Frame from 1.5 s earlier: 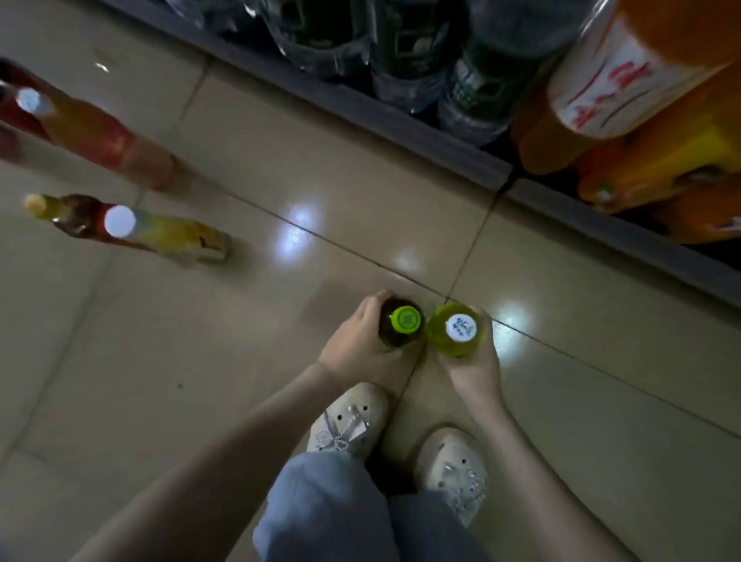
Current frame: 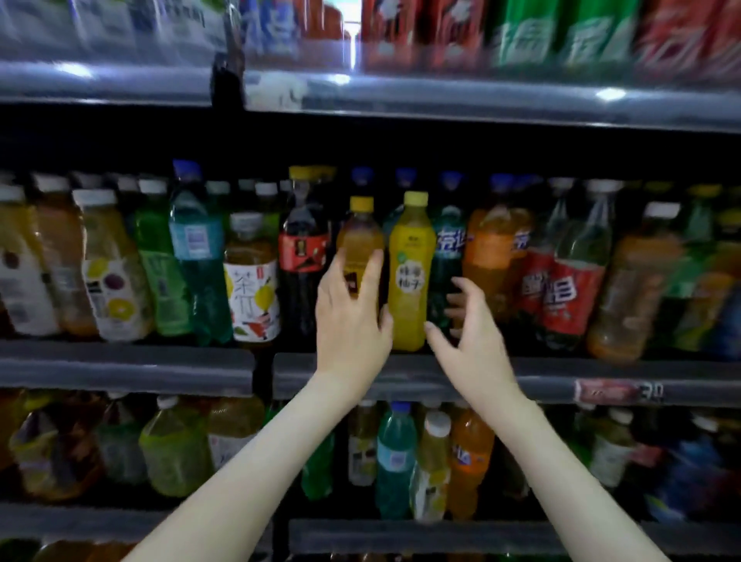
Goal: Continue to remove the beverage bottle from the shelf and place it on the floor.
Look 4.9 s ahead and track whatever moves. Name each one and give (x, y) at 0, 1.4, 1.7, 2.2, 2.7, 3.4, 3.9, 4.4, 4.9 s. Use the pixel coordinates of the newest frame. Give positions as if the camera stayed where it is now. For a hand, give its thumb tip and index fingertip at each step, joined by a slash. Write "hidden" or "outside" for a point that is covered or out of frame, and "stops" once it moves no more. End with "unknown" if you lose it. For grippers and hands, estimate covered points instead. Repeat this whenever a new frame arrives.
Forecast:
yellow honey pomelo bottle: (411, 273) (360, 351) (276, 450) outside outside outside outside outside outside
left hand: (382, 308)/(372, 258) (371, 427)/(333, 351) (294, 526)/(253, 460) outside outside outside outside outside outside
right hand: (424, 323)/(451, 273) (312, 415)/(337, 362) (236, 509)/(310, 400) outside outside outside outside outside outside

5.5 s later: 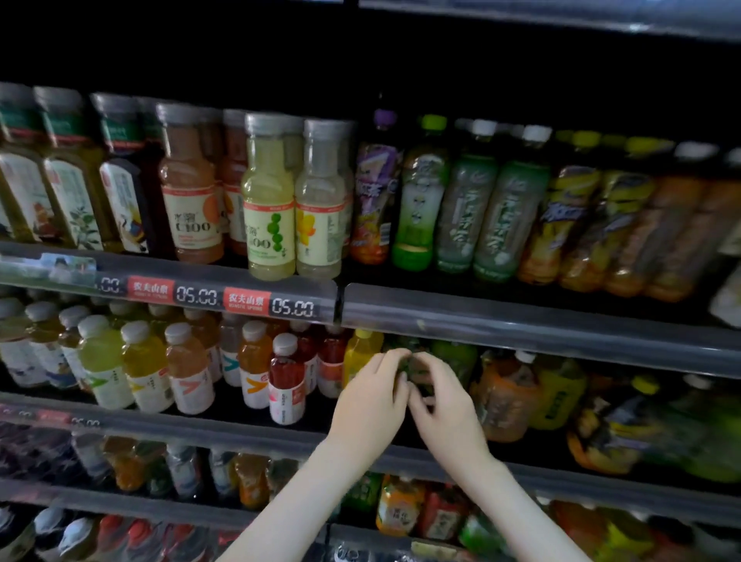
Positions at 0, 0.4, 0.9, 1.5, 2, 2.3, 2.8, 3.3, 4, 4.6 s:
left hand: (405, 372)/(411, 344) (684, 382)/(678, 335) outside outside/(722, 248) outside outside outside outside outside outside
right hand: (405, 383)/(407, 350) (679, 390)/(682, 346) outside outside outside outside outside outside outside outside

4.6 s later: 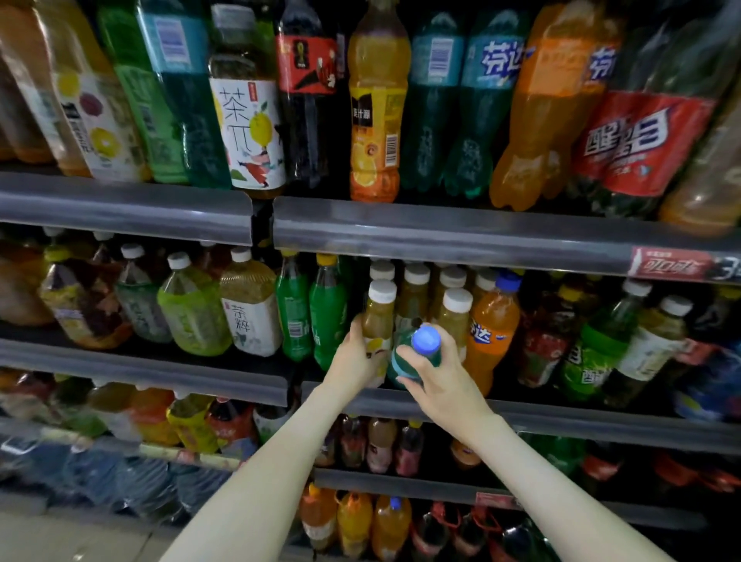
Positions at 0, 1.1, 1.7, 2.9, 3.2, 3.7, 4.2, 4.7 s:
passion fruit juice bottle with white cap: (377, 330) (372, 302) stops
teal Fanta bottle with blue cap: (415, 357) (505, 42) (466, 76) (441, 84) stops
yellow juice bottle with white cap: (454, 322) (454, 322) (454, 322) (438, 341) (443, 343) (463, 333) stops
orange Fanta bottle with blue cap: (491, 333) (491, 333) (491, 333) (491, 333) (491, 333) (488, 337) (507, 355) outside
left hand: (387, 349)/(360, 314) (389, 164)/(375, 95) (401, 153)/(346, 70) (376, 330)/(363, 277) (375, 330)/(369, 280) (389, 363)/(394, 308) (458, 373)/(471, 319) (633, 242)/(614, 165)
right hand: (400, 381)/(399, 346) (488, 19)/outside (441, 69)/outside (435, 329)/(441, 290) (442, 340)/(459, 298) (480, 328)/(491, 287) (500, 369)/(496, 328) (714, 230)/outside

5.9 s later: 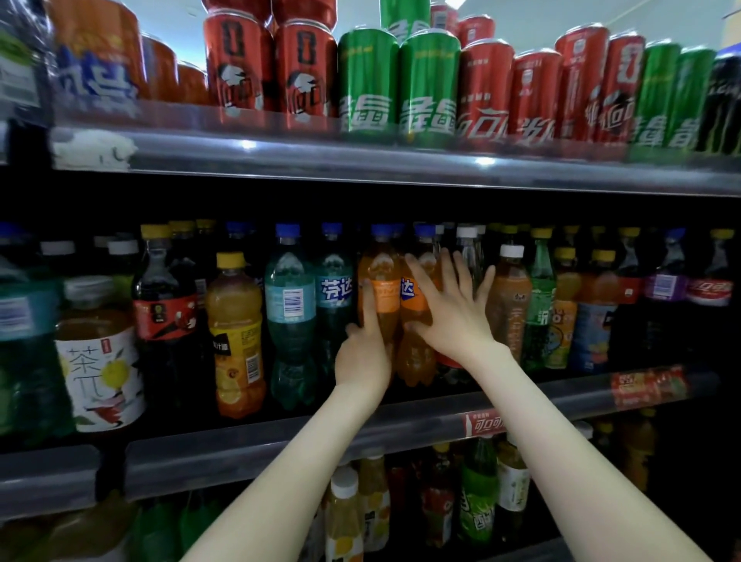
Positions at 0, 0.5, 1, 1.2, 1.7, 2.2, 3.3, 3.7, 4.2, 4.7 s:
amber tea bottle with orange label and white cap: (509, 301) (504, 317) (518, 319) (523, 312) (432, 372) (457, 511) outside outside outside hidden
left hand: (387, 338)/(362, 281) (410, 360)/(400, 300) (437, 364)/(414, 302) (488, 387)/(449, 305) (473, 395)/(421, 353) (477, 556)/(439, 484) outside outside outside (489, 523)/(484, 459)
right hand: (403, 316)/(410, 249) (483, 316)/(535, 280) (490, 328)/(538, 300) (487, 331)/(533, 292) (502, 366)/(521, 335) (445, 437)/(454, 430) outside outside outside/(487, 561) (487, 485)/(500, 427)

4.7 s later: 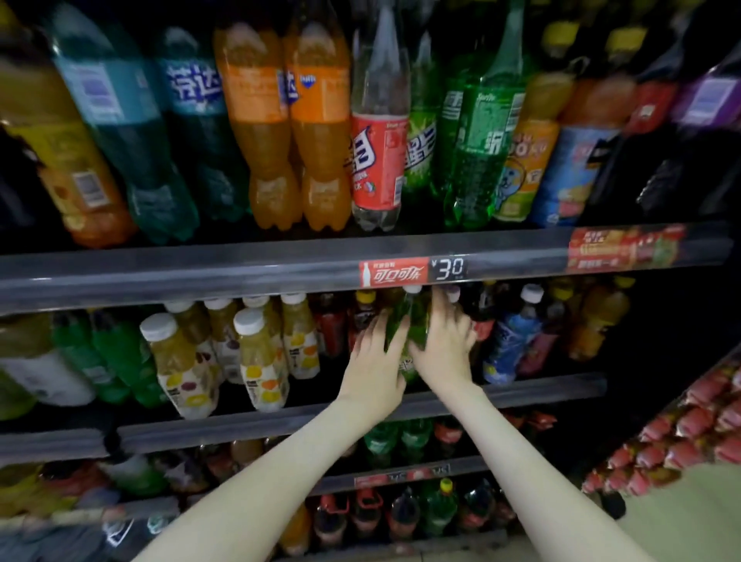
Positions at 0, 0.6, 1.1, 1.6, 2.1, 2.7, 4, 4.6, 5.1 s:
green soda bottle with white cap: (408, 330) (414, 356) (462, 252) (457, 115) (436, 119) (431, 126) stops
pale golden drink bottle with white label: (452, 304) (452, 304) (452, 304) (452, 304) (452, 304) (452, 304) (170, 376) outside outside
left hand: (397, 368)/(404, 313) (392, 388)/(405, 337) (374, 291)/(386, 230) (391, 187)/(393, 96) (407, 175)/(397, 90) (423, 217)/(431, 170) (244, 422)/(254, 350) outside outside
right hand: (407, 337)/(433, 283) (393, 364)/(414, 332) (413, 270)/(474, 217) (431, 79)/(495, 32) (406, 175)/(470, 76) (446, 290)/(477, 275) (195, 399)/(223, 303) outside outside

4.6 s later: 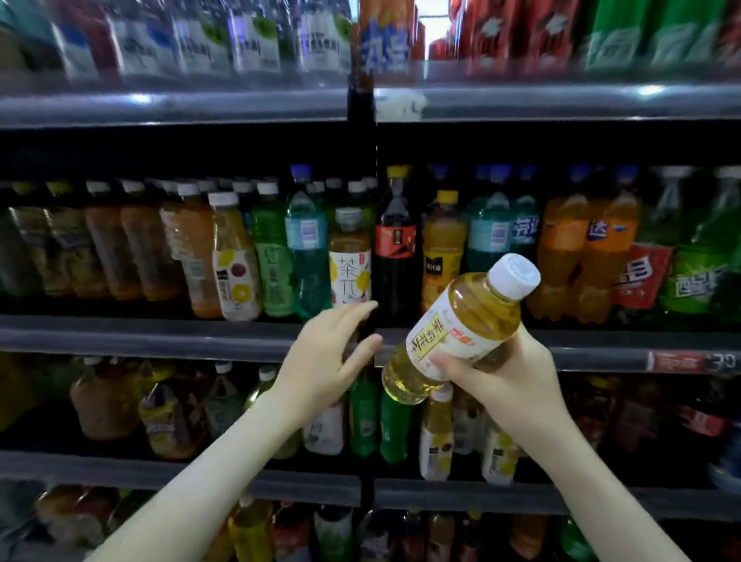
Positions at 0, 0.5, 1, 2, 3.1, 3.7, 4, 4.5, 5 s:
pale golden drink bottle with white label: (459, 330) (506, 298) (525, 315) (538, 310) (458, 292) (447, 311) (412, 383) outside outside
Cha Pi tea bottle with illustrated white label: (350, 261) (350, 261) (350, 263) (349, 263) (325, 282) (313, 346) (306, 435) outside outside
left hand: (384, 336)/(374, 303) (363, 265)/(355, 217) (364, 273)/(358, 226) (368, 256)/(353, 239) (336, 272)/(293, 244) (315, 315)/(279, 290) (316, 395)/(291, 362) outside outside
right hand: (433, 362)/(453, 316) (482, 313)/(505, 283) (503, 321)/(527, 302) (519, 317)/(536, 292) (444, 303)/(460, 278) (431, 323)/(450, 297) (401, 401)/(413, 363) outside outside

